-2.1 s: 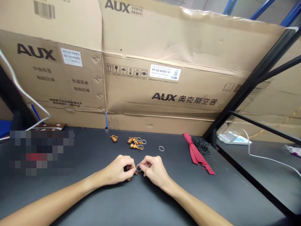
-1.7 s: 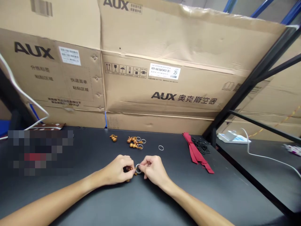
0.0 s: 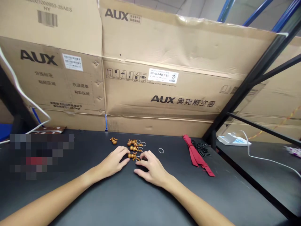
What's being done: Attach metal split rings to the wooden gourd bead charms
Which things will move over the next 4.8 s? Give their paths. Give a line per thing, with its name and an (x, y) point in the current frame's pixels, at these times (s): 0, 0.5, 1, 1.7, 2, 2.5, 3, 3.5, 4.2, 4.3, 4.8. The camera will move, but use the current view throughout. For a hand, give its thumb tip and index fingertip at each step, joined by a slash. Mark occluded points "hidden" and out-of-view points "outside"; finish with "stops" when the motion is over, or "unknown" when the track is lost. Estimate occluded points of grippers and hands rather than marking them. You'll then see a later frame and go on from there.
wooden gourd bead charm: (114, 141) (114, 141) (114, 141) (114, 141) (114, 141) (114, 141) (115, 140) (121, 152) (126, 161) (126, 161) (128, 162)
metal split ring: (161, 151) (161, 151) (161, 151) (161, 151) (161, 151) (161, 151) hidden hidden (147, 164) (147, 164) (143, 167)
left hand: (128, 159)/(131, 156) (127, 163)/(127, 148) (128, 167)/(129, 150) (128, 167)/(128, 150) (128, 166)/(128, 150) (129, 166)/(128, 150) (123, 151)/(121, 144) (119, 152)/(123, 153) (124, 160)/(132, 160) (124, 160)/(132, 160) (126, 162)/(132, 162)
right hand: (135, 172)/(136, 164) (143, 165)/(147, 149) (141, 170)/(145, 150) (141, 167)/(145, 149) (141, 168)/(145, 149) unknown

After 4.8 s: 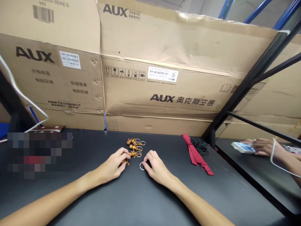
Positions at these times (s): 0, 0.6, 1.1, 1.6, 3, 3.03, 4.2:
wooden gourd bead charm: (127, 161) (130, 166) (131, 167) (131, 167) hidden hidden (128, 174)
metal split ring: (142, 166) (143, 168) (147, 170) (152, 172) (136, 164) stops
left hand: (125, 161)/(131, 161) (129, 166)/(135, 166) (128, 166)/(136, 165) (129, 166)/(136, 167) (133, 162)/(130, 168) stops
right hand: (144, 162)/(145, 164) (141, 171)/(142, 166) (148, 171)/(149, 164) (153, 167)/(154, 171) (137, 163)/(139, 166) (137, 163)/(139, 167) (135, 167)/(133, 169)

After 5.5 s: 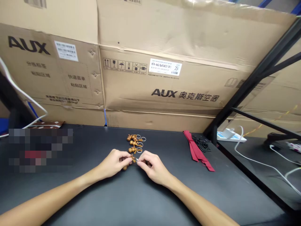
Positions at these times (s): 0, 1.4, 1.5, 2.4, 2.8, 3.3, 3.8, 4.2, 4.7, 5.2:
wooden gourd bead charm: (127, 165) (129, 168) (129, 168) (130, 170) (133, 169) (133, 170) (135, 172) (136, 171) (137, 171) (138, 169)
left hand: (132, 160)/(131, 165) (133, 159)/(131, 165) (133, 159)/(131, 165) (134, 161)/(133, 168) (134, 164)/(132, 167) (134, 162)/(133, 166) (132, 164)/(133, 169) (135, 165)/(135, 168) (133, 167)/(134, 172) (135, 165)/(139, 157)

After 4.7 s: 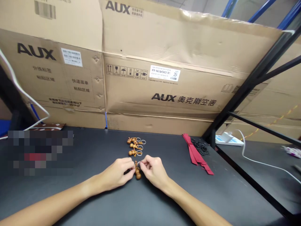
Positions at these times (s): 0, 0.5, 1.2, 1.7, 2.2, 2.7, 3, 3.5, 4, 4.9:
wooden gourd bead charm: (138, 174) (138, 172) (139, 177) (141, 175) (140, 176) (136, 179) (137, 179) (135, 177) (136, 176) (135, 160)
metal split ring: (139, 164) (140, 164) (140, 166) (141, 166) (140, 167) (140, 169) (141, 171) (140, 173) (141, 169) (141, 160)
left hand: (134, 169)/(134, 175) (136, 168)/(140, 160) (135, 169)/(137, 175) (134, 170)/(136, 175) (135, 168)/(137, 173) (135, 170)/(137, 175) (134, 172)/(135, 176) (135, 171)/(135, 176) (134, 168)/(135, 173) (129, 161)/(130, 151)
right hand: (142, 163)/(143, 168) (141, 164)/(144, 170) (142, 164)/(138, 163) (141, 165)/(144, 168) (142, 166)/(141, 166) (141, 170)/(144, 172) (143, 171)/(144, 172) (142, 172)/(145, 173) (142, 168)/(146, 171) (146, 154)/(150, 155)

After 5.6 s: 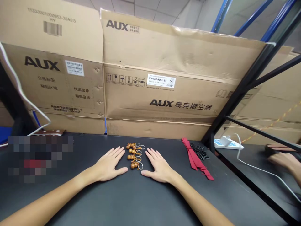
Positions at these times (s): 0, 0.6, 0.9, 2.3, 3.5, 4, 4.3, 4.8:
wooden gourd bead charm: (135, 166) (135, 166) (135, 166) (128, 172) (133, 171) (135, 178) (133, 175) (134, 174)
metal split ring: (141, 166) (141, 166) (141, 166) (138, 168) (139, 169) (137, 181) (135, 173) (136, 172)

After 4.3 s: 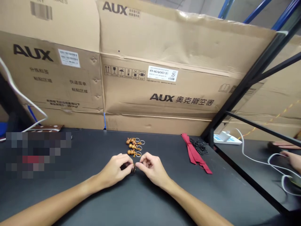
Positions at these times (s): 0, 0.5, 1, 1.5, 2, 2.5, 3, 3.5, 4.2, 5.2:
wooden gourd bead charm: (131, 153) (131, 153) (131, 153) (131, 153) (131, 153) (131, 153) (133, 156) (132, 164) (133, 166) (129, 163)
metal split ring: (139, 154) (139, 154) (139, 154) (139, 154) (139, 154) (139, 154) (138, 157) (135, 165) (135, 167) (138, 162)
wooden gourd bead charm: (133, 169) (134, 168) (132, 170) (132, 170) (132, 170) (122, 158) (121, 154) (119, 151) stops
metal split ring: (135, 168) (135, 166) (135, 170) (135, 170) (136, 168) (147, 155) (148, 155) stops
left hand: (132, 165)/(132, 169) (133, 166)/(132, 170) (132, 164)/(131, 169) (133, 164)/(131, 170) (133, 165)/(132, 170) (119, 154)/(119, 157) (131, 162)/(137, 154) (130, 164)/(132, 166) (131, 163)/(132, 167) (131, 163)/(135, 164)
right hand: (136, 165)/(140, 165) (135, 169)/(136, 174) (135, 172)/(137, 177) (136, 171)/(137, 177) (136, 171)/(138, 175) (148, 158)/(148, 161) (139, 162)/(137, 158) (138, 169)/(139, 168) (135, 172)/(137, 171) (139, 161)/(140, 164)

